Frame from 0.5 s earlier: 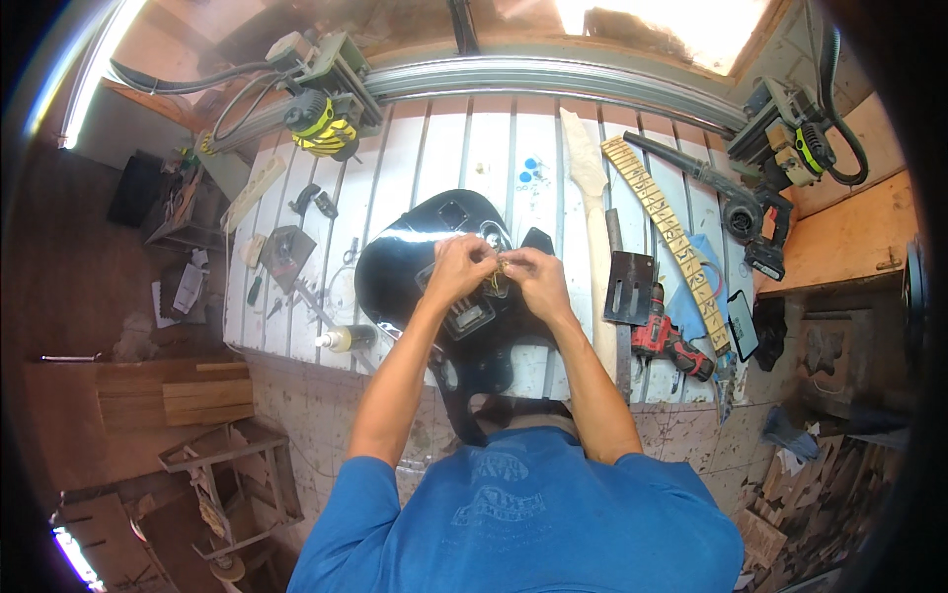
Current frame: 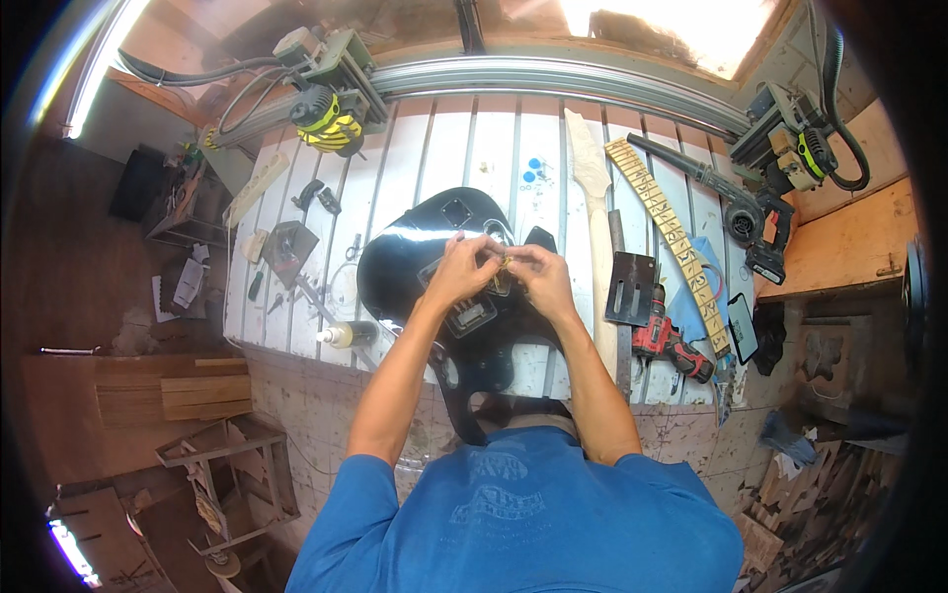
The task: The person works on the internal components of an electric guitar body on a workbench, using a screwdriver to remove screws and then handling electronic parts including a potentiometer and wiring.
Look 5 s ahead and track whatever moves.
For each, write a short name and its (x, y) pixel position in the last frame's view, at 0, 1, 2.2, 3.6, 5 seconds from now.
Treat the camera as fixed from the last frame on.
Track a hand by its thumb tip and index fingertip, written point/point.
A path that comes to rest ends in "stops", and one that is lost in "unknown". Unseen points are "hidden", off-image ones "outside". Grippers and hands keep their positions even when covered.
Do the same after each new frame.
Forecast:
left hand: (499, 262)/(499, 253) (474, 242)/(476, 238) (506, 270)/(503, 260) stops
right hand: (509, 265)/(505, 254) (516, 267)/(515, 256) (530, 264)/(522, 263) (520, 269)/(516, 261) (516, 269)/(517, 263)

